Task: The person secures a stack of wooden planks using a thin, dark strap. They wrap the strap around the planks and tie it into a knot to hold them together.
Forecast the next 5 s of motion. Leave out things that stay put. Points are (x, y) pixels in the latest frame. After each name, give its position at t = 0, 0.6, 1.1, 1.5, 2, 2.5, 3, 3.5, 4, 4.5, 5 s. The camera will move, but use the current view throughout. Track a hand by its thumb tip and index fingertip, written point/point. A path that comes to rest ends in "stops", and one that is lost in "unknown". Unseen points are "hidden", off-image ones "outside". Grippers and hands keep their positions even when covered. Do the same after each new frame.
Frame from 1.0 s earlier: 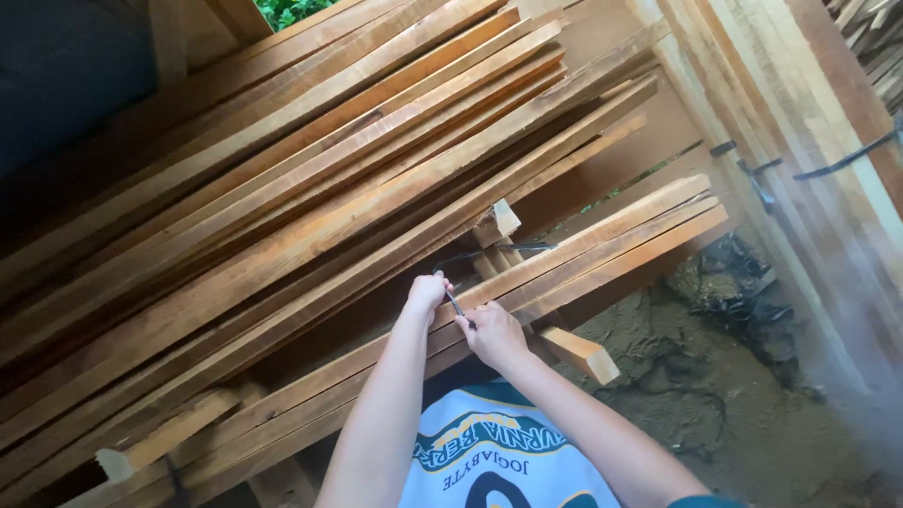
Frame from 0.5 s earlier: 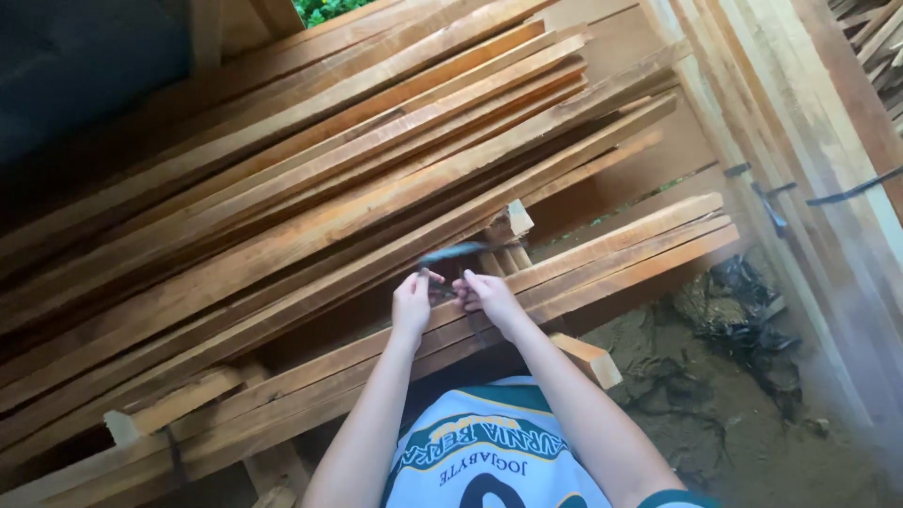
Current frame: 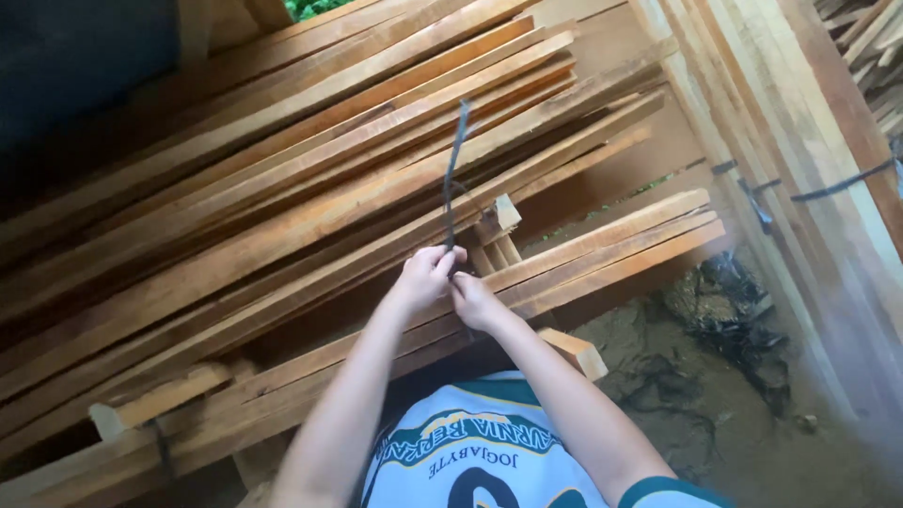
thin dark strap: (450, 233) (466, 260) (471, 259) (464, 259) (464, 264) (459, 265) (457, 266) (459, 279) (459, 277) (456, 273) (452, 274)
left hand: (453, 258)/(464, 261) (432, 293)/(436, 290) (450, 288)/(450, 284) (451, 290)/(452, 287) (451, 288)/(453, 287) (451, 289)/(452, 286) (452, 291)/(452, 289) (447, 283)/(449, 279) (462, 277)/(458, 284) (445, 259)/(453, 266) (434, 259)/(443, 265)
right hand: (450, 285)/(449, 296) (450, 281)/(448, 287) (452, 289)/(466, 281) (458, 286)/(450, 286) (462, 291)/(457, 301) (454, 295)/(459, 294) (460, 293)/(470, 299) (469, 315)/(478, 324) (464, 314)/(474, 324) (474, 297)/(466, 300) (469, 293)/(462, 296)

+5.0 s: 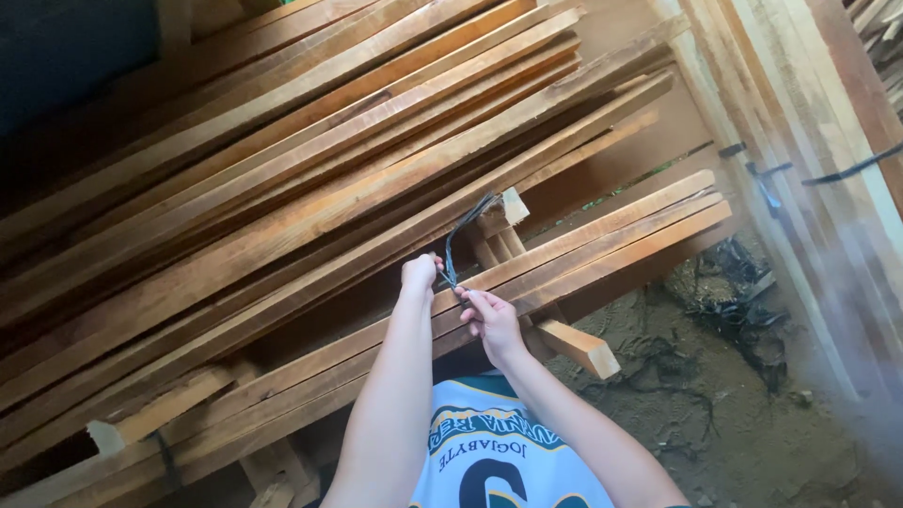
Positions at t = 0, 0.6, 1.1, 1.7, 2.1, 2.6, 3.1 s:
thin dark strap: (450, 271) (449, 282) (449, 278) (448, 273) (447, 275) (459, 279) (466, 280)
left hand: (431, 255)/(441, 261) (429, 263)/(434, 262) (428, 241)/(440, 252) (458, 276)/(455, 277) (466, 284)/(459, 282) (456, 277)/(441, 265) (442, 328)/(408, 298)
right hand: (470, 291)/(462, 294) (466, 312)/(464, 325) (461, 295)/(469, 272) (444, 246)/(442, 258) (444, 244)/(442, 256) (468, 239)/(477, 222) (478, 257)/(498, 232)

